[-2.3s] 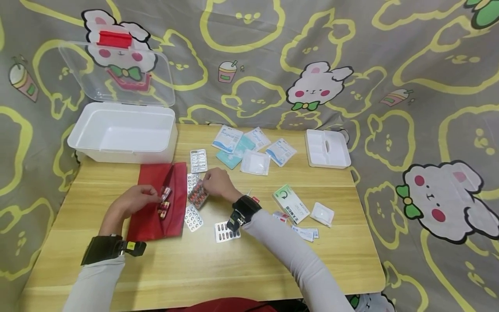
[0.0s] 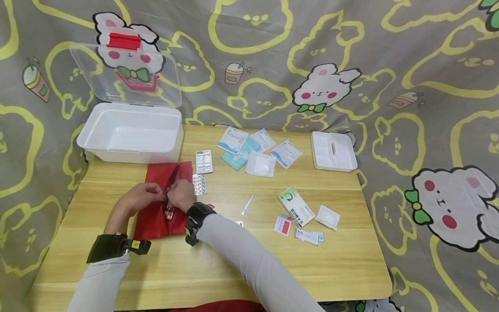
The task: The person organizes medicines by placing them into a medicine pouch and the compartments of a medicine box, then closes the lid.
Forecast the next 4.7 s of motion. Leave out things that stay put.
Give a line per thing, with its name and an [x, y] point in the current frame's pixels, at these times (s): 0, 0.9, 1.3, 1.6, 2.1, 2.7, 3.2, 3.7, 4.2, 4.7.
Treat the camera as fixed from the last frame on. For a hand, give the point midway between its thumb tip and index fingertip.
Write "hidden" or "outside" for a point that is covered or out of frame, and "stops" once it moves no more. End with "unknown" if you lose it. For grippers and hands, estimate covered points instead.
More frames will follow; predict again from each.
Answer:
silver blister pack of small tablets: [197, 218] [197, 218] [197, 218] [197, 218] [198, 220] [198, 221] [200, 219] [201, 211] [196, 203] [188, 194]
right hand: [169, 194] [176, 188] [193, 182] [194, 195] [189, 206] [192, 211] [197, 211] [201, 200] [197, 191] [191, 183]

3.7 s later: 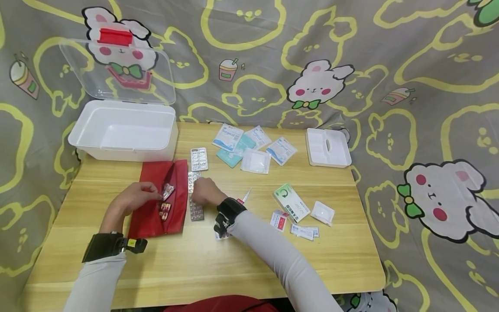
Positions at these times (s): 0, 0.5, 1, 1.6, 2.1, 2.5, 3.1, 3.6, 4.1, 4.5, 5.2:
silver blister pack of small tablets: [196, 209] [191, 200] [183, 191] [168, 200] [166, 208] [164, 202] [167, 205] hidden hidden hidden hidden
silver blister pack of small tablets: [193, 180] [193, 180] [193, 180] [193, 180] [193, 180] [193, 180] [193, 180] [192, 179] [193, 182] [194, 188] [198, 196]
right hand: [196, 198] [192, 189] [186, 181] [171, 197] [161, 207] [159, 211] [168, 199] [192, 183] [194, 180] [197, 182] [200, 186]

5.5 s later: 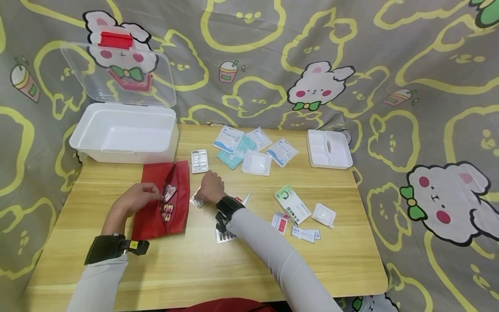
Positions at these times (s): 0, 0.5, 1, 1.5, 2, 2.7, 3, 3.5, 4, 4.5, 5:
silver blister pack of small tablets: [198, 198] [198, 196] [198, 191] [197, 184] [181, 175] [176, 181] [174, 183] [169, 187] hidden hidden hidden
right hand: [201, 189] [204, 185] [203, 179] [204, 172] [191, 171] unknown

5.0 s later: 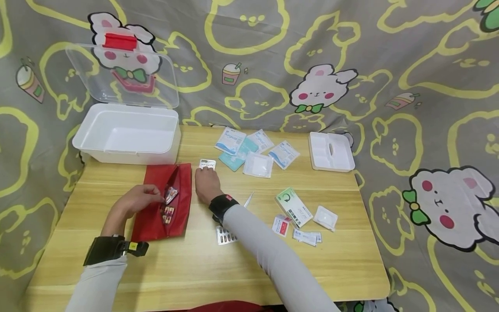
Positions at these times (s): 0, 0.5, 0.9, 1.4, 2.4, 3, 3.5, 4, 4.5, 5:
blister pack of green capsules: [207, 165] [202, 162] [199, 160] [200, 165] [193, 172] [179, 178] [169, 183] [169, 187] [170, 185] hidden
right hand: [199, 178] [199, 172] [200, 160] [205, 162] [207, 166] [185, 178] [170, 181] [170, 183] [176, 181] [205, 180]

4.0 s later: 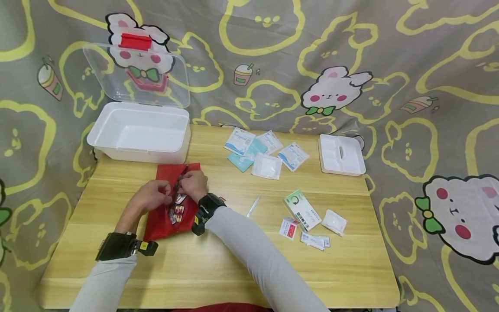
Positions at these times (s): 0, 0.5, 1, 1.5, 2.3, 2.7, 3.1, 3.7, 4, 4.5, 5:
blister pack of red and dark capsules: [237, 235] [237, 235] [237, 235] [237, 235] [238, 233] [239, 232] [241, 229] [242, 223] [237, 218] [205, 199] [186, 191]
right hand: [180, 182] [186, 181] [215, 179] [236, 208] [243, 232] [245, 232] [246, 230] [245, 220] [239, 212] [210, 193] [187, 185]

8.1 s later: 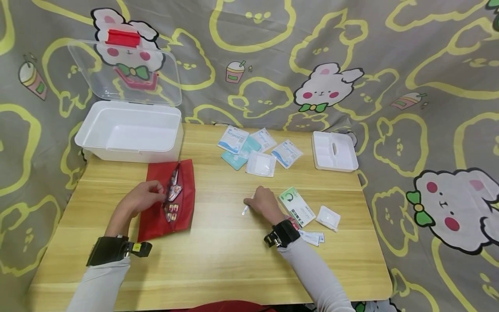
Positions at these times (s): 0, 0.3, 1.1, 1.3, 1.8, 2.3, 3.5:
thin glass thermometer: [246, 207] [250, 207] [246, 198] [245, 195] [196, 199] [176, 194] [170, 193]
right hand: [250, 204] [254, 205] [256, 205] [248, 202] [195, 192] [184, 190] [177, 193]

